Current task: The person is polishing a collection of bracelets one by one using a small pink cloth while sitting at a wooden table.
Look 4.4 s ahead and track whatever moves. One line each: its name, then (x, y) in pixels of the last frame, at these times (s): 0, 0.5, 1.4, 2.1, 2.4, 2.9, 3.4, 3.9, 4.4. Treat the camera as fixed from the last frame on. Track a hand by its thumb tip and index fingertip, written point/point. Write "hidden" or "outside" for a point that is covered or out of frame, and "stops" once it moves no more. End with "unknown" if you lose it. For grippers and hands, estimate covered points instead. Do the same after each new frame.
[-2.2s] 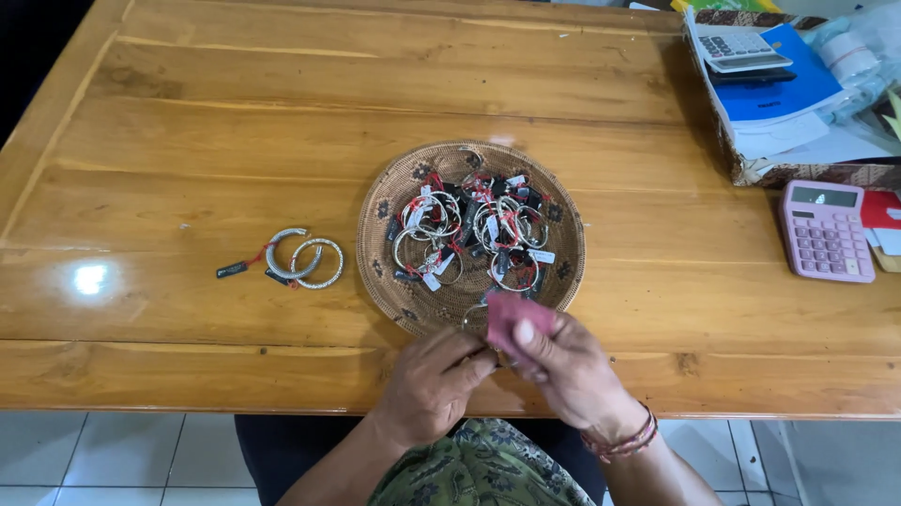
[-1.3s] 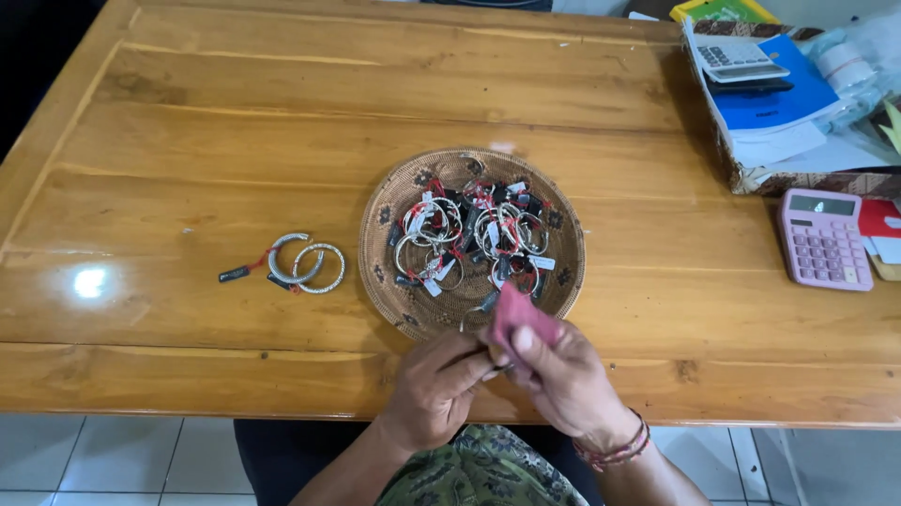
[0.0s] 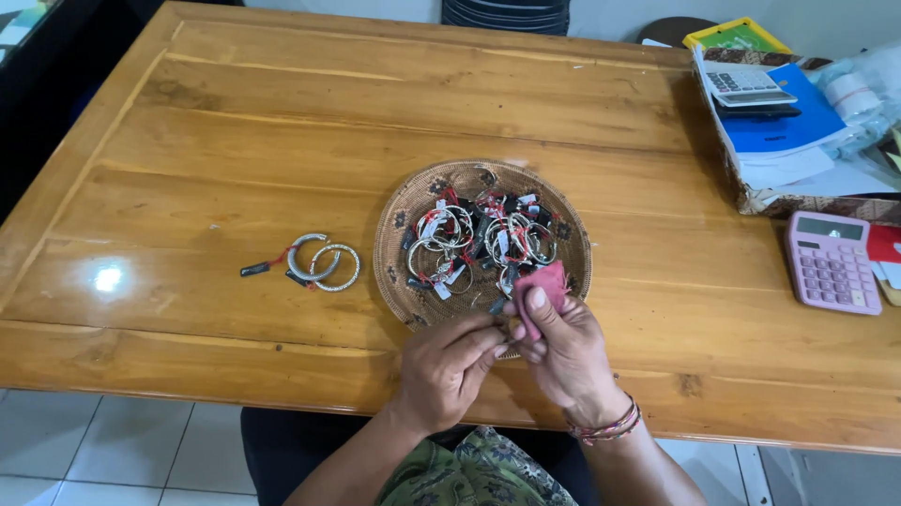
pink polishing cloth: (542, 292) (513, 296) (530, 286) (515, 303) (516, 306) (523, 296) (521, 291) (516, 308) (510, 313)
wide silver cuff bracelet: (508, 335) (484, 303) (498, 304) (489, 285) (490, 290) (481, 292) (495, 319) hidden hidden
left hand: (506, 345)/(509, 332) (487, 318)/(479, 322) (491, 328)/(492, 327) (489, 324)/(493, 330) (488, 329)/(490, 341) (479, 320)/(483, 318) (503, 336)/(500, 344) (493, 341)/(502, 348) (491, 341)/(485, 357)
right hand: (532, 297)/(517, 297) (498, 307)/(494, 300) (515, 283)/(504, 274) (491, 315)/(493, 325) (492, 313)/(487, 326) (534, 305)/(520, 291) (504, 301)/(506, 326) (499, 310)/(491, 333) (488, 331)/(485, 331)

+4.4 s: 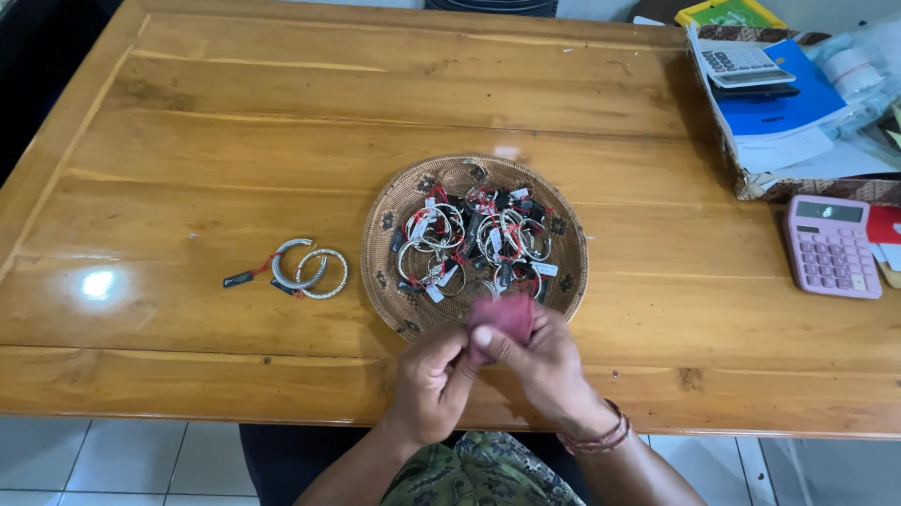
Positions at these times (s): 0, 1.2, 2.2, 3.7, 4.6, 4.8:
pink polishing cloth: (503, 319) (506, 316) (522, 315) (522, 309) (521, 347) (529, 339)
wide silver cuff bracelet: hidden (487, 362) (487, 320) (486, 329) (485, 335) (486, 341)
left hand: (483, 349)/(478, 366) (484, 357)/(489, 364) (491, 355)/(500, 347) (490, 355)/(496, 352) (485, 377)/(487, 383) (497, 383)/(500, 381)
right hand: (480, 339)/(477, 339) (489, 334)/(484, 352) (497, 325)/(493, 343) (491, 307)/(505, 335) (483, 360)/(474, 360) (500, 337)/(492, 353)

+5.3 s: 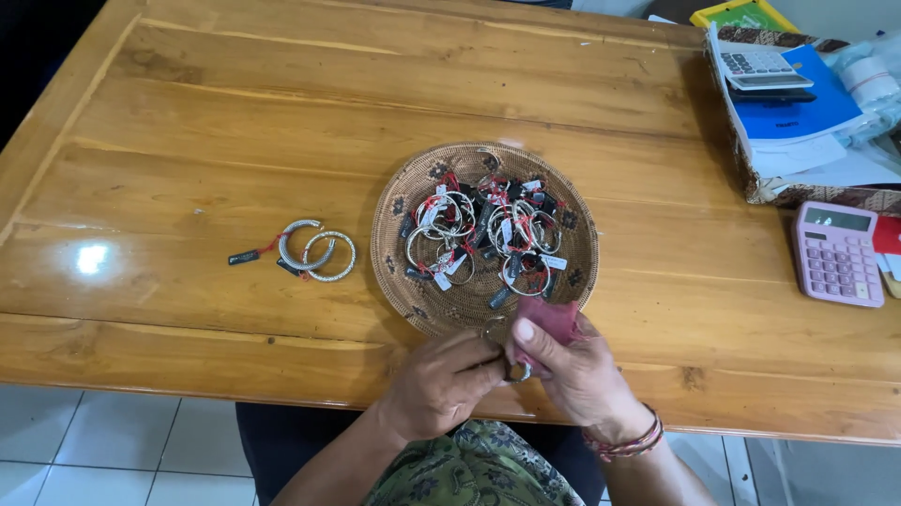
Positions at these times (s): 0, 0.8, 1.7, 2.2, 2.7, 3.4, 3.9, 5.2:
pink polishing cloth: (548, 322) (552, 323) (548, 338) (535, 335) (552, 295) (576, 272) (531, 320) (534, 326)
wide silver cuff bracelet: (515, 358) (515, 348) (497, 345) (493, 344) (513, 320) (506, 303) (496, 306) (507, 310)
left hand: (504, 371)/(512, 367) (506, 376)/(508, 371) (497, 360)/(495, 376) (493, 358)/(501, 370) (497, 343)/(498, 318) (491, 325)/(488, 321) (504, 339)/(502, 339) (504, 352)/(512, 357)
right hand: (520, 323)/(523, 351) (534, 327)/(527, 351) (510, 350)/(497, 333) (512, 350)/(504, 332) (533, 302)/(517, 287) (561, 265)/(536, 266) (506, 327)/(506, 329) (511, 334)/(500, 332)

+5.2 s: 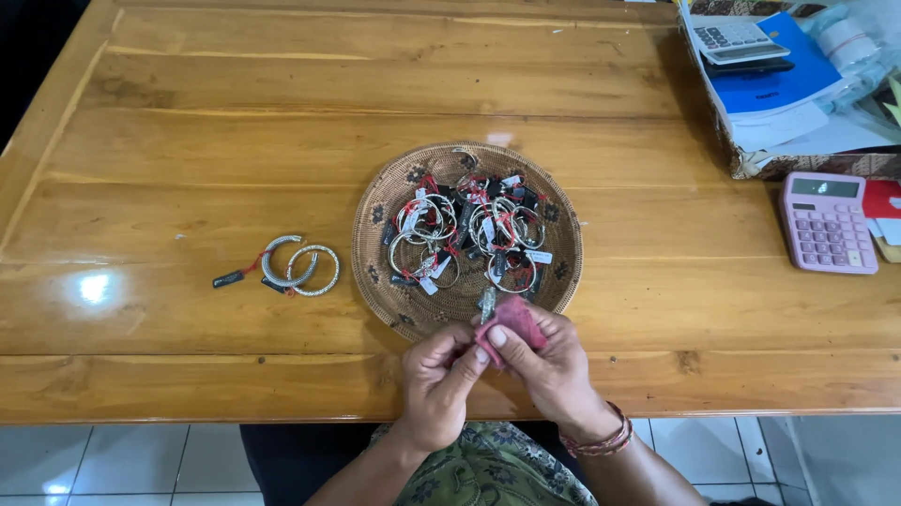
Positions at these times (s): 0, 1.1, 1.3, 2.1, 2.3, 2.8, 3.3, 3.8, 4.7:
pink polishing cloth: (514, 323) (523, 307) (513, 309) (513, 306) (515, 306) (513, 310) (522, 313) (491, 341) (493, 350)
wide silver cuff bracelet: (486, 309) (482, 322) (473, 307) (471, 302) (472, 316) (476, 321) (477, 327) (481, 328) (489, 330)
left hand: (485, 352)/(495, 357) (499, 350)/(497, 356) (491, 351)/(493, 347) (479, 331)/(487, 328) (486, 345)/(485, 343) (483, 345)/(483, 340) (483, 346)/(489, 347) (465, 338)/(477, 341) (478, 364)/(474, 363)
right hand: (491, 334)/(481, 332) (502, 307)/(500, 316) (482, 323)/(477, 314) (485, 315)/(482, 311) (492, 296)/(490, 328) (495, 313)/(476, 331) (502, 310)/(482, 308) (481, 338)/(477, 321) (505, 330)/(486, 304)

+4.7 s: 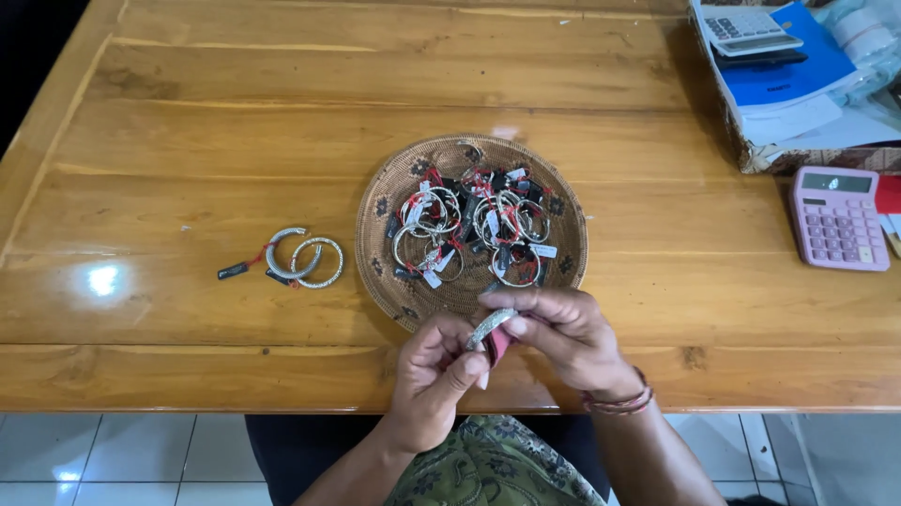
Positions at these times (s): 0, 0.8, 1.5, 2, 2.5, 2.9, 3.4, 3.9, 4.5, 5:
pink polishing cloth: (496, 344) (514, 353) (516, 341) (513, 339) (534, 347) (528, 344) (564, 295) (507, 326) (490, 330) (504, 368)
wide silver cuff bracelet: (491, 325) (491, 325) (489, 327) (493, 330) (497, 333) (489, 337) (488, 316) (489, 332) (472, 315) (473, 323)
left hand: (480, 358)/(476, 357) (469, 334)/(483, 332) (489, 339)/(492, 344) (496, 340)/(498, 339) (499, 345)/(500, 329) (499, 349)/(491, 339) (468, 328)/(473, 325) (469, 323)/(478, 327) (452, 308)/(472, 305) (452, 309)/(472, 306)
right hand: (507, 325)/(489, 298) (525, 327)/(510, 342) (516, 321)/(508, 346) (509, 320)/(522, 345) (532, 323)/(521, 353) (515, 321)/(514, 351) (577, 299)/(539, 301) (517, 307)/(514, 352) (501, 331)/(498, 362) (520, 363)/(505, 364)

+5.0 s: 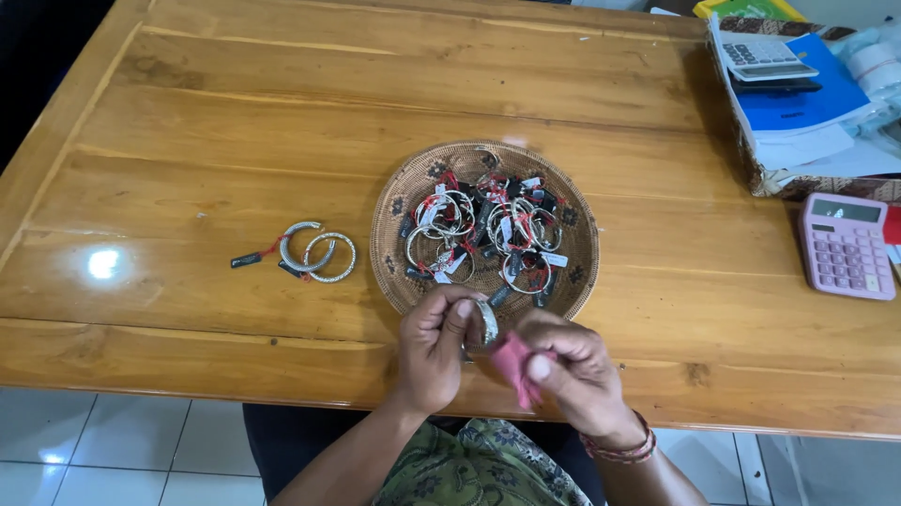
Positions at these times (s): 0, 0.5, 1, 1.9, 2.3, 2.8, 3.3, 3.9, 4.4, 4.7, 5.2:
pink polishing cloth: (515, 367) (519, 301) (492, 329) (498, 329) (509, 297) (499, 305) (486, 292) (498, 300) (501, 305) (491, 294) (499, 308)
wide silver cuff bracelet: (484, 322) (501, 319) (473, 308) (485, 307) (518, 300) (515, 321) (494, 311) (475, 300) (487, 307) (480, 301) (476, 307)
left hand: (465, 307)/(485, 305) (473, 312)/(491, 304) (467, 303)/(492, 290) (475, 305)/(490, 289) (506, 345)/(495, 285) (508, 346)/(512, 341) (490, 335)/(489, 337) (475, 324)/(482, 340) (485, 331)/(485, 341) (479, 327)/(477, 332) (477, 335)/(469, 347)
right hand: (533, 363)/(517, 363) (523, 303)/(520, 336) (505, 331)/(494, 320) (495, 319)/(508, 286) (518, 280)/(509, 293) (501, 294)/(494, 299) (499, 286)/(498, 291) (481, 298)/(478, 278) (482, 308)/(478, 306) (482, 307)/(486, 276) (493, 312)/(484, 288)

